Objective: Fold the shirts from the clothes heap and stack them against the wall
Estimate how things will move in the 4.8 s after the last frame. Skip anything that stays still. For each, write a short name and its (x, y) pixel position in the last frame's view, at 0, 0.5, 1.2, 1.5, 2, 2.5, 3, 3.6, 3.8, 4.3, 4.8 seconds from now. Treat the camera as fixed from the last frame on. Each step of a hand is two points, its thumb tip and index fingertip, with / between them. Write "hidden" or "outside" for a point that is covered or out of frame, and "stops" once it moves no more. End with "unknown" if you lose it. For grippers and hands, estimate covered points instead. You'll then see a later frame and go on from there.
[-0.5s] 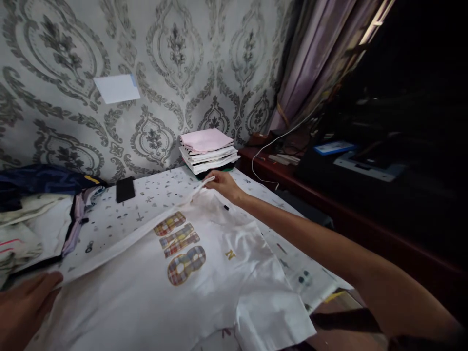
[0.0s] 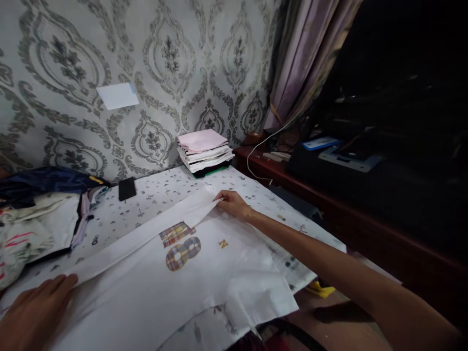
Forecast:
white T-shirt with plaid print: (172, 273) (178, 270) (181, 272) (172, 240) (176, 240) stops
right hand: (216, 204)/(215, 203) (204, 191)/(198, 189) (206, 188)/(211, 187) (209, 179)/(212, 179) (196, 198)/(193, 191) (191, 208)/(184, 203) (204, 185)/(208, 179) (203, 186)/(205, 181) (190, 194)/(188, 190) (167, 215)/(162, 205) (179, 199)/(179, 197)

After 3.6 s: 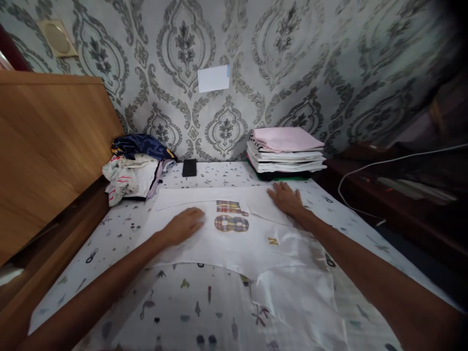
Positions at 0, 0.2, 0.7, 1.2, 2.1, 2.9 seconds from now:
left hand: (200, 220)/(203, 212) (223, 223)/(223, 210) (223, 210)/(221, 200) (199, 198)/(197, 190) (189, 200)/(187, 189) (202, 253)/(216, 238)
right hand: (269, 190)/(272, 185) (252, 193)/(249, 188) (223, 204)/(219, 193) (238, 194)/(237, 191) (256, 193)/(256, 186) (230, 202)/(227, 194)

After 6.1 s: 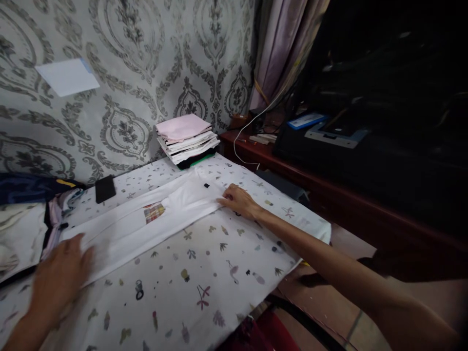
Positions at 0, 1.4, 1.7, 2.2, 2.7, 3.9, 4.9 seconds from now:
left hand: (92, 250)/(87, 239) (203, 225)/(210, 220) (160, 215)/(159, 217) (149, 235)/(140, 235) unknown
right hand: (218, 199)/(225, 203) (224, 198)/(223, 198) (199, 208)/(195, 207) (171, 215)/(166, 210) (171, 215)/(167, 209) (136, 255)/(128, 248) (129, 253)/(130, 250)

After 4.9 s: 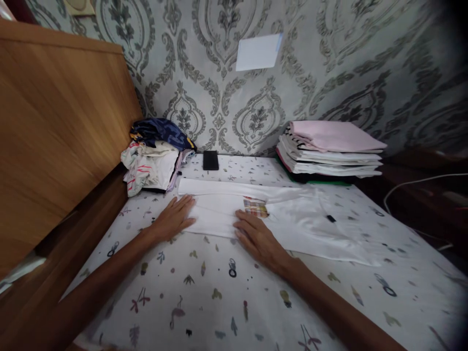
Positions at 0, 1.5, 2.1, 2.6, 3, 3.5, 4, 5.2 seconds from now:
white T-shirt with plaid print: (260, 216) (279, 217) (276, 215) (276, 215) (275, 215) (278, 218) (284, 219) (284, 219)
left hand: (194, 218)/(195, 201) (265, 181)/(253, 181) (260, 181)/(256, 182) (258, 188)/(257, 185) (262, 185)/(257, 185) (260, 194)/(259, 188) (224, 258)/(237, 251) (215, 186)/(218, 185)
right hand: (237, 232)/(233, 228) (265, 239)/(271, 235) (266, 223)/(262, 219) (271, 231)/(263, 216) (277, 233)/(267, 217) (277, 234)/(267, 218) (271, 214)/(262, 203) (240, 201)/(240, 191)

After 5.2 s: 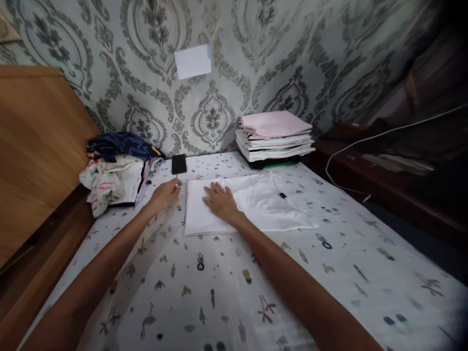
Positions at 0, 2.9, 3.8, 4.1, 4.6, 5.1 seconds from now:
white T-shirt with plaid print: (241, 205) (285, 197) (275, 204) (279, 203) stops
left hand: (179, 188)/(182, 187) (298, 191)/(287, 181) (241, 170)/(240, 173) (249, 171)/(243, 173) (234, 168)/(232, 172) (255, 237)/(260, 233)
right hand: (205, 197)/(205, 188) (313, 167)/(270, 168) (269, 182)/(266, 174) stops

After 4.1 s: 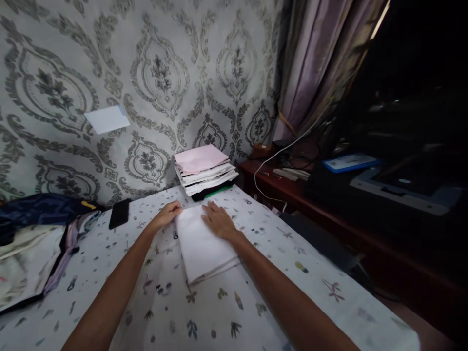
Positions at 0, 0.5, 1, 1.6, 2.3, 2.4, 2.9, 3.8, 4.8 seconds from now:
white T-shirt with plaid print: (206, 242) (204, 242) (204, 242) (204, 242) (199, 246) (186, 258) (184, 250) (201, 155) (200, 156)
left hand: (183, 209)/(179, 212) (169, 209)/(169, 213) (185, 293)/(195, 282) (180, 308)/(184, 303) (168, 261)/(166, 261) (149, 256)/(149, 256) (160, 252)/(155, 235) unknown
right hand: (203, 216)/(202, 206) (202, 218)/(201, 209) (202, 218)/(201, 209) (202, 219)/(201, 209) (206, 217)/(206, 214) (206, 224)/(209, 221) (207, 213)/(207, 213) (210, 151)/(211, 145) (186, 212)/(184, 208)

